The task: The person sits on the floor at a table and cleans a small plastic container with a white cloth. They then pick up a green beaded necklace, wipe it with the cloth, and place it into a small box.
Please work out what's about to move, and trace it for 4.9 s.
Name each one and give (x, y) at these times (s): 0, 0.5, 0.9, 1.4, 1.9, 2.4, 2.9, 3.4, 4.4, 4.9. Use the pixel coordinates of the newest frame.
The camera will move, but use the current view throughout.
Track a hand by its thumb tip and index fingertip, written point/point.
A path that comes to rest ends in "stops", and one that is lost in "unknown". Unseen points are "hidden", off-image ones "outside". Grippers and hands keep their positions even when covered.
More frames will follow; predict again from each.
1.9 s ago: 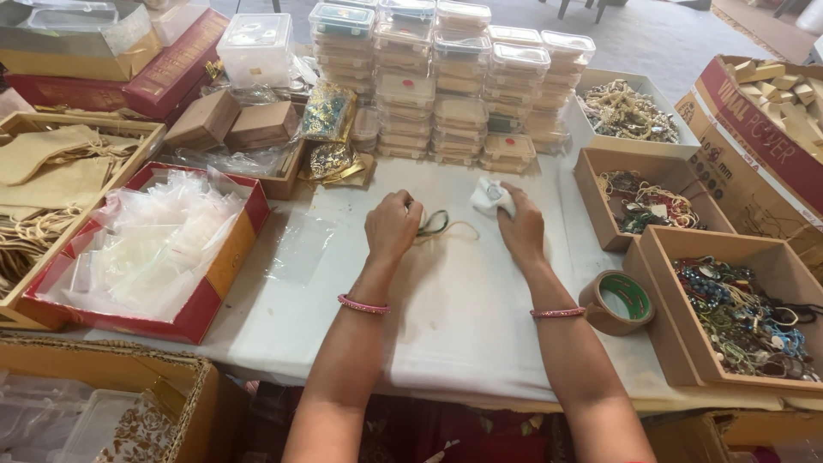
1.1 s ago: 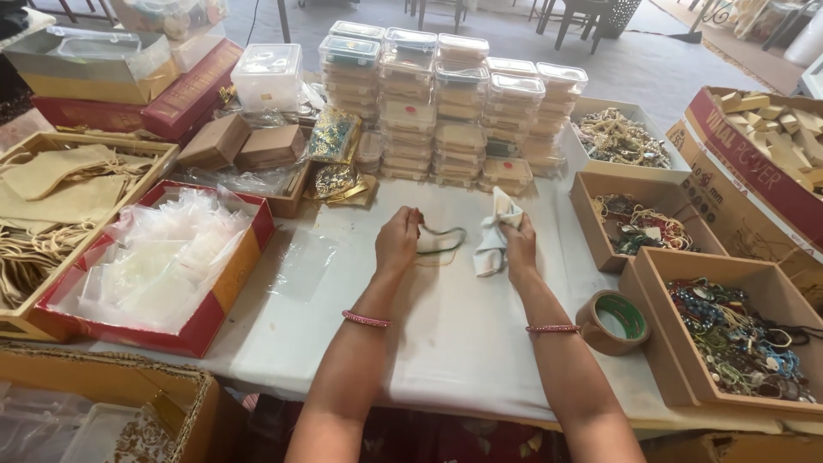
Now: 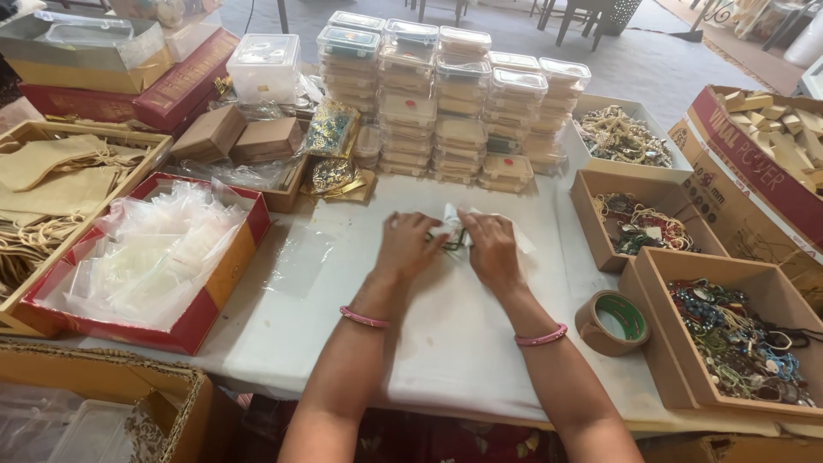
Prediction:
white cloth: (473, 226) (516, 227) (492, 222) (523, 222) (484, 222) (526, 222) (494, 220) (510, 208) (449, 230) (516, 224)
green beaded necklace: (450, 239) (452, 227) (455, 235) (456, 225) (453, 231) (460, 219) (462, 239) stops
left hand: (439, 233)/(434, 222) (436, 215)/(436, 224) (462, 239)/(458, 231) (422, 208)/(422, 222) (460, 243)/(455, 232) (422, 212)/(422, 214) (458, 234)/(457, 228) (422, 233)/(413, 238) (417, 238)/(409, 237) (419, 241)/(408, 243)
right hand: (481, 232)/(462, 210) (492, 224)/(480, 203) (474, 232)/(461, 210) (504, 222)/(492, 196) (472, 233)/(459, 211) (509, 226)/(503, 199) (484, 230)/(470, 210) (522, 223)/(532, 200) (451, 250)/(430, 231) (507, 237)/(502, 219)

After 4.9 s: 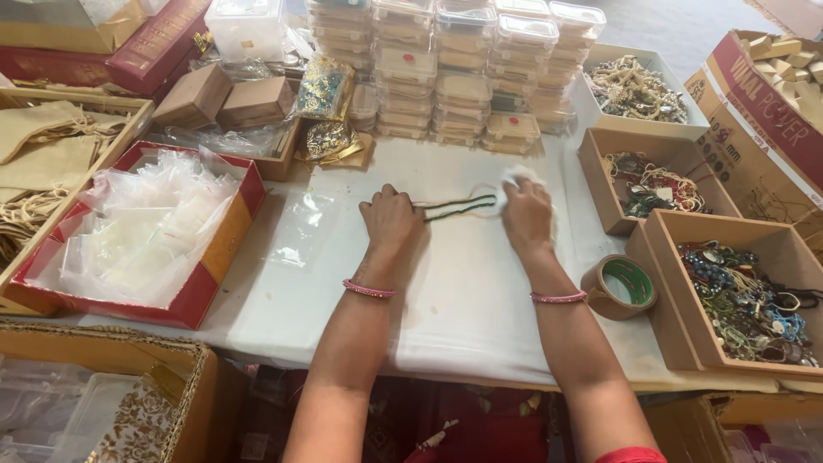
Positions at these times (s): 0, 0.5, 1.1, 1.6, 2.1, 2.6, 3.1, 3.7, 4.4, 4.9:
white cloth: (519, 188) (479, 183) (444, 192) (524, 180) (492, 186) (449, 184) (531, 186) (488, 202) (580, 194) (580, 194)
green beaded necklace: (459, 206) (435, 205) (485, 198) (462, 207) (452, 209) (443, 216) (468, 213) (449, 213) (444, 207) (438, 200)
left hand: (417, 208)/(406, 210) (416, 211)/(408, 209) (419, 212)/(409, 205) (419, 212)/(411, 209) (420, 212)/(411, 210) (421, 213)/(413, 210) (422, 213)/(414, 211) (419, 213)/(408, 205) (434, 194)/(431, 196) (416, 177)/(427, 178)
right hand: (509, 202)/(504, 183) (449, 208)/(453, 186) (431, 225)/(426, 204) (515, 195)/(512, 181) (493, 202)/(477, 190) (471, 206)/(444, 184) (524, 203)/(517, 192) (500, 208)/(490, 211) (452, 206)/(450, 189) (449, 209)/(458, 206)

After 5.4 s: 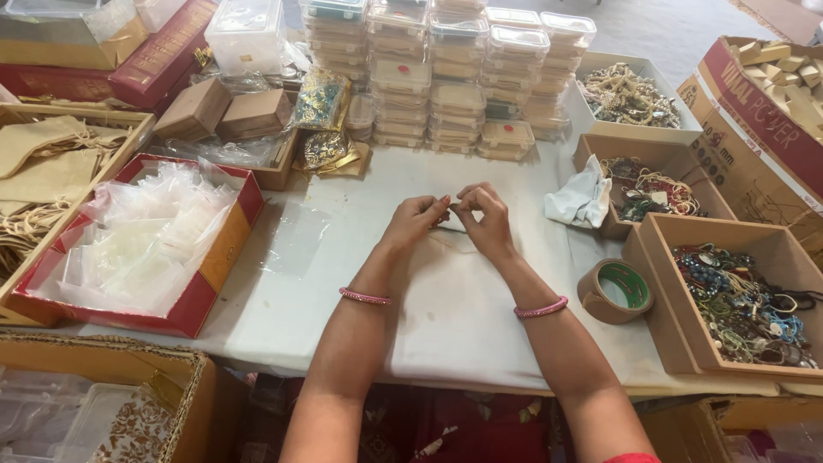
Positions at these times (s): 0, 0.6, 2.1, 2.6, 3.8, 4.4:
green beaded necklace: (449, 219) (431, 203) (437, 200) (440, 212) (433, 201) (472, 213)
left hand: (445, 199)/(444, 219) (433, 212)/(430, 185) (442, 213)/(440, 203) (439, 217)/(447, 213) (438, 201)/(436, 195) (463, 220)/(471, 195)
right hand: (454, 206)/(463, 206) (444, 222)/(439, 217) (446, 221)/(447, 212) (443, 218)/(430, 199) (470, 200)/(470, 197) (477, 192)/(466, 189)

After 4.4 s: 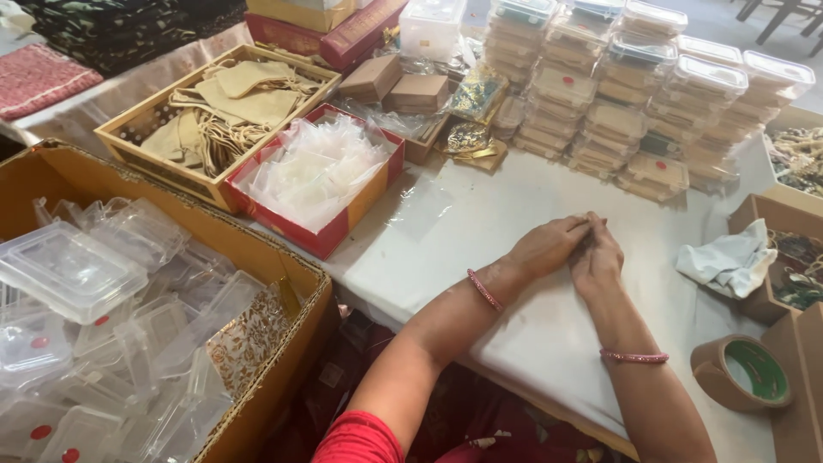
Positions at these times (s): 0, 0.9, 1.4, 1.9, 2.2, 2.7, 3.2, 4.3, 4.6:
green beaded necklace: (588, 237) (571, 237) (567, 234) (561, 239) (570, 236) (571, 238) (574, 239) (585, 220) (570, 226)
small clear plastic pouch: hidden hidden hidden (512, 137) (549, 196) (569, 219) (572, 230) (569, 224) (566, 225)
left hand: (576, 239)/(593, 217) (474, 188)/(431, 160) (421, 133)/(378, 108) (512, 143)/(506, 129) (558, 196)/(561, 185) (562, 216)/(568, 200) (565, 233)/(584, 216) (580, 246)/(567, 214) (575, 238)/(565, 213)
right hand: (600, 218)/(589, 212) (580, 228)/(575, 219) (573, 225)/(569, 216) (566, 229)/(561, 220) (576, 229)/(569, 220) (582, 226)/(567, 219) (575, 227)/(568, 225) (590, 205)/(589, 203) (572, 214)/(579, 215)

